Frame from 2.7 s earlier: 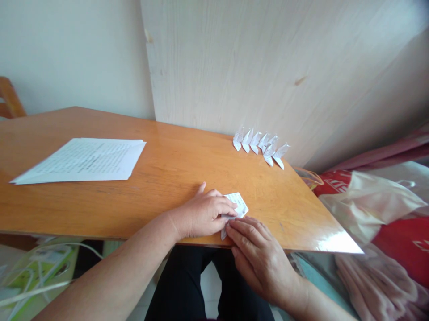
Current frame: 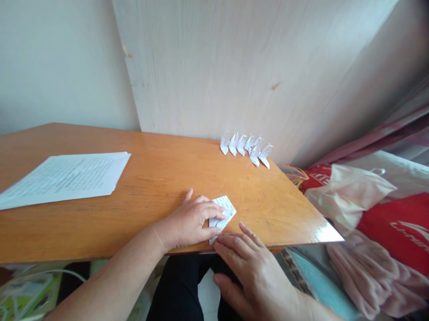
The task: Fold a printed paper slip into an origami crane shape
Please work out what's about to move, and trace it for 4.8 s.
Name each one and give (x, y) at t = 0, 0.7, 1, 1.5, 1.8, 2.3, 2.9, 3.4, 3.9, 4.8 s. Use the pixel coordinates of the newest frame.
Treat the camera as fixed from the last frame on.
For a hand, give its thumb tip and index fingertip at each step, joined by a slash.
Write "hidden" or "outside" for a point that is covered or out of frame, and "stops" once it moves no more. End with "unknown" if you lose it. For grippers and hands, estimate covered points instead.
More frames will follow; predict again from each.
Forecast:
left hand: (222, 233)/(228, 222) (218, 232)/(226, 222) (216, 233)/(223, 223) (216, 233)/(223, 225) (217, 233)/(223, 224) (218, 233)/(223, 222) (220, 232)/(222, 218) (220, 233)/(226, 215) (219, 232)/(223, 216) (215, 219)/(227, 206)
right hand: (218, 279)/(211, 247) (235, 236)/(228, 219) (241, 227)/(233, 213) (240, 225)/(234, 212) (246, 220)/(240, 211) (234, 208)/(230, 207) (229, 210)/(228, 207) (229, 209)/(236, 206) (237, 211)/(233, 214) (231, 238)/(216, 217)

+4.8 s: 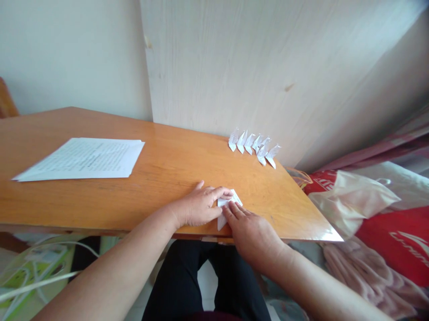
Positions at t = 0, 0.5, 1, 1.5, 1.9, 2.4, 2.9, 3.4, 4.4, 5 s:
folded printed paper slip: (229, 203) (228, 204) (229, 206) (228, 206) (228, 207) (228, 207) (227, 206) (235, 206) (243, 225) (224, 255)
left hand: (223, 208)/(235, 197) (224, 204)/(233, 201) (220, 206)/(233, 203) (219, 206)/(232, 202) (221, 207)/(232, 202) (217, 205)/(231, 201) (216, 205)/(230, 200) (233, 225)/(236, 204) (231, 253)/(222, 229) (239, 260)/(234, 235)
right hand: (236, 226)/(223, 207) (234, 225)/(223, 210) (242, 235)/(223, 211) (239, 245)/(222, 216) (236, 250)/(222, 218) (233, 260)/(218, 222) (247, 288)/(228, 253) (251, 290)/(235, 264) (250, 268)/(237, 275) (236, 319)/(225, 318)

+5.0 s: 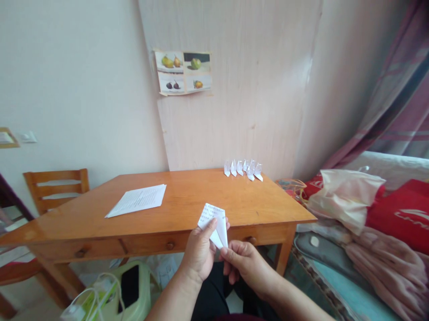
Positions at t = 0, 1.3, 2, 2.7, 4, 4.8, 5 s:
folded printed paper slip: (214, 223) (205, 225) (220, 219) (218, 231) (225, 213) stops
left hand: (218, 219)/(220, 215) (207, 214)/(206, 211) (230, 229)/(222, 224) (222, 231)/(220, 224) (216, 216)/(221, 215) (221, 222)/(223, 224) (221, 222)/(222, 223)
right hand: (222, 248)/(222, 262) (228, 245)/(226, 260) (234, 236)/(234, 243) (231, 240)/(232, 239) (236, 217)/(231, 216) (235, 222)/(234, 224) (235, 222)/(234, 223)

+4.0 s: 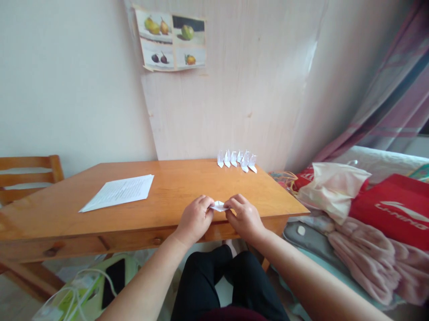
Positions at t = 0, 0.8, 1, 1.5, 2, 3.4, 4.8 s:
left hand: (209, 210)/(214, 210) (213, 216)/(215, 219) (214, 216)/(215, 217) (213, 211)/(214, 216) (213, 207)/(214, 210) (221, 209)/(221, 207) (220, 210)/(220, 207)
right hand: (230, 211)/(225, 210) (229, 216)/(228, 218) (228, 216)/(228, 217) (225, 208)/(230, 213) (225, 209)/(231, 212) stops

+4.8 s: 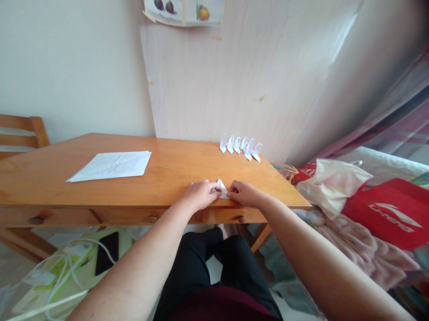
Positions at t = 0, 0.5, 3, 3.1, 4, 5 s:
left hand: (220, 195)/(220, 192) (219, 193)/(221, 192) (211, 198)/(221, 196) (210, 198)/(221, 197) (208, 197)/(221, 193) (220, 201)/(224, 197)
right hand: (229, 195)/(232, 196) (230, 193)/(231, 193) (219, 198)/(223, 198) (220, 198)/(224, 197) (235, 200)/(237, 201) (234, 200)/(237, 201)

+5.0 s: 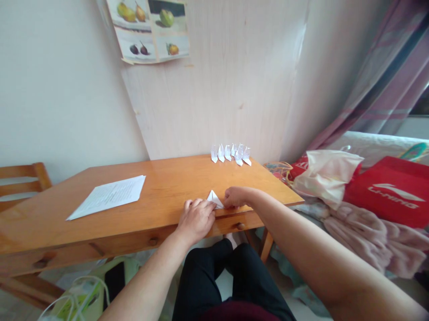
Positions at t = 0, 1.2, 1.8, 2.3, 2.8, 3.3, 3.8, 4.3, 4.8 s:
folded printed paper slip: (214, 201) (217, 205) (218, 213) (220, 215) (220, 214) (215, 215) (210, 211) (208, 207) (208, 207)
left hand: (214, 212)/(217, 208) (207, 202)/(209, 205) (213, 210)/(214, 213) (209, 212)/(208, 215) (210, 215)/(210, 215) (208, 212)/(207, 209) (207, 204)/(206, 208) (201, 216)/(206, 216) (201, 218)/(204, 219)
right hand: (228, 209)/(231, 209) (222, 211)/(219, 212) (218, 214)/(215, 218) (219, 215)/(215, 217) (218, 204)/(218, 207) (226, 201)/(224, 196) (219, 218)/(214, 210) (219, 218)/(216, 215) (219, 216)/(217, 217)

